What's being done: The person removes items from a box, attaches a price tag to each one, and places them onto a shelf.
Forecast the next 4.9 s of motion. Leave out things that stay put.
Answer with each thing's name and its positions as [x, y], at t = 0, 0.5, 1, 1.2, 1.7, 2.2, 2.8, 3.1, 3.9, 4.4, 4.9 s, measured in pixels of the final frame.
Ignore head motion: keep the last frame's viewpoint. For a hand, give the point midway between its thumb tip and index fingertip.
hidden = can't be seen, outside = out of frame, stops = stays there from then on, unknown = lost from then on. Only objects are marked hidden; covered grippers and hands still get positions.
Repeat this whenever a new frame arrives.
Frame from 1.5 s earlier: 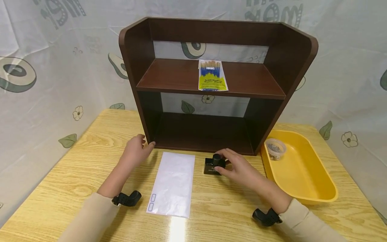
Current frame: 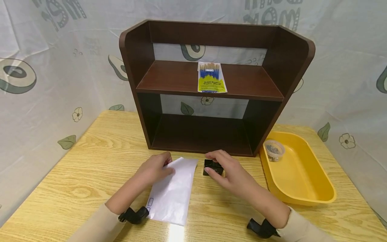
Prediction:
white sticker backing sheet: [174, 190] [181, 202] [193, 178] [204, 161] [219, 161] [227, 160] [222, 175] [201, 155] [178, 136] [181, 141] [174, 138]
blue-bordered price sticker: [151, 202] [155, 212] [161, 186] [174, 160] [188, 165] [198, 174] [208, 207] [207, 184] [208, 162] stops
blue-bordered price sticker: [151, 217] [152, 222] [156, 193] [166, 165] [182, 171] [193, 181] [210, 216] [212, 191] hidden hidden hidden
left hand: [176, 168] [185, 178] [189, 167] [187, 167] [197, 173] [204, 183] [219, 200] [214, 176] [208, 155] stops
right hand: [208, 164] [201, 175] [218, 165] [232, 155] [245, 148] [253, 140] [237, 140] [240, 140] [216, 164] stops

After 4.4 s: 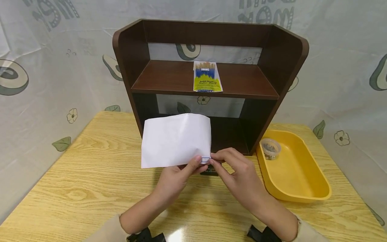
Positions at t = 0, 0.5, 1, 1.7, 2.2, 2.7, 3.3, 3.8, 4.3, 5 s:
white sticker backing sheet: [177, 141] [170, 138] [173, 140] [170, 143] [163, 149] [164, 173] [170, 186] [167, 184] [168, 185] [168, 188]
blue-bordered price sticker: [206, 160] [205, 161] [205, 162] [204, 166] [208, 169] [218, 167] [220, 169] [219, 167] [218, 169] [212, 172]
blue-bordered price sticker: hidden hidden hidden hidden [193, 175] [171, 203] [152, 212] [146, 210] stops
left hand: [205, 153] [207, 154] [202, 151] [198, 155] [183, 161] [173, 184] [164, 193] [157, 193] [156, 194] [192, 165]
right hand: [214, 161] [212, 162] [213, 163] [212, 168] [216, 170] [226, 169] [229, 170] [227, 170] [226, 170] [220, 174]

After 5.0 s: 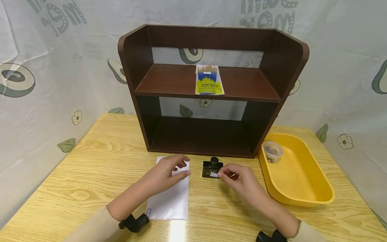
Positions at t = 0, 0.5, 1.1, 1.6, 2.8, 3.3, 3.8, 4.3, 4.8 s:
left hand: [193, 167] [208, 163] [214, 168] [215, 170] [216, 170] [215, 171] [216, 171] [193, 131] [141, 104]
right hand: [221, 176] [220, 178] [220, 178] [220, 178] [226, 176] [220, 169] stops

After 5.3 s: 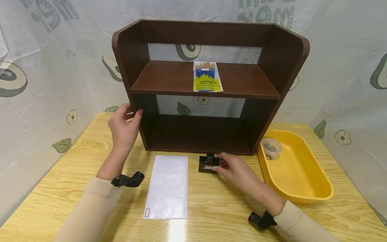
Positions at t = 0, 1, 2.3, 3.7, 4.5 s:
black ink bottle: [209, 164] [181, 143] [178, 142] stops
blue-bordered price sticker: [208, 167] [180, 144] stops
right hand: [217, 164] [190, 141] [186, 140] [271, 147] [276, 140]

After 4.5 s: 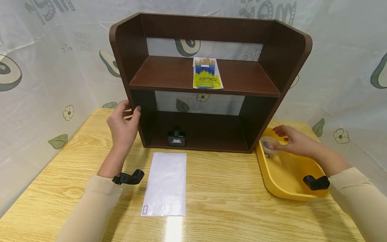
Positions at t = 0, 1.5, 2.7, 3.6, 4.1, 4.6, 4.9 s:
small clear tub of metal pins: [269, 147] [283, 133] [248, 155] [217, 175] [215, 178] stops
left hand: [141, 105] [141, 105] [141, 105] [140, 105] [141, 105] [141, 105] [143, 117]
right hand: [275, 138] [286, 132] [250, 156] [219, 175] [216, 178] stops

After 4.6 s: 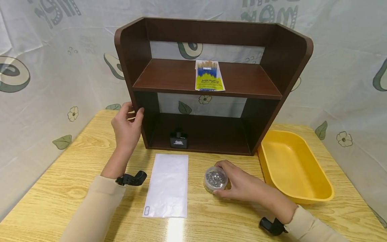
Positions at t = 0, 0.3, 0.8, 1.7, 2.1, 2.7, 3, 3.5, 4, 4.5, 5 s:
white sticker backing sheet: [168, 185] [168, 185] [168, 185] [169, 188] [172, 192] [187, 142] [193, 133] [200, 126] [190, 135] [186, 138] [179, 137]
blue-bordered price sticker: [146, 210] [146, 210] [146, 210] [147, 213] [143, 211] [191, 178] [205, 166] [215, 161] [215, 161] [214, 158] [213, 157]
left hand: [144, 107] [146, 119] [165, 161] [169, 169] [175, 170] [174, 131] [177, 126] [191, 134] [215, 155] [218, 157] [219, 158]
right hand: [217, 181] [217, 180] [217, 180] [217, 180] [217, 180] [217, 173] [219, 165] [228, 156] [226, 153] [225, 155] [220, 157]

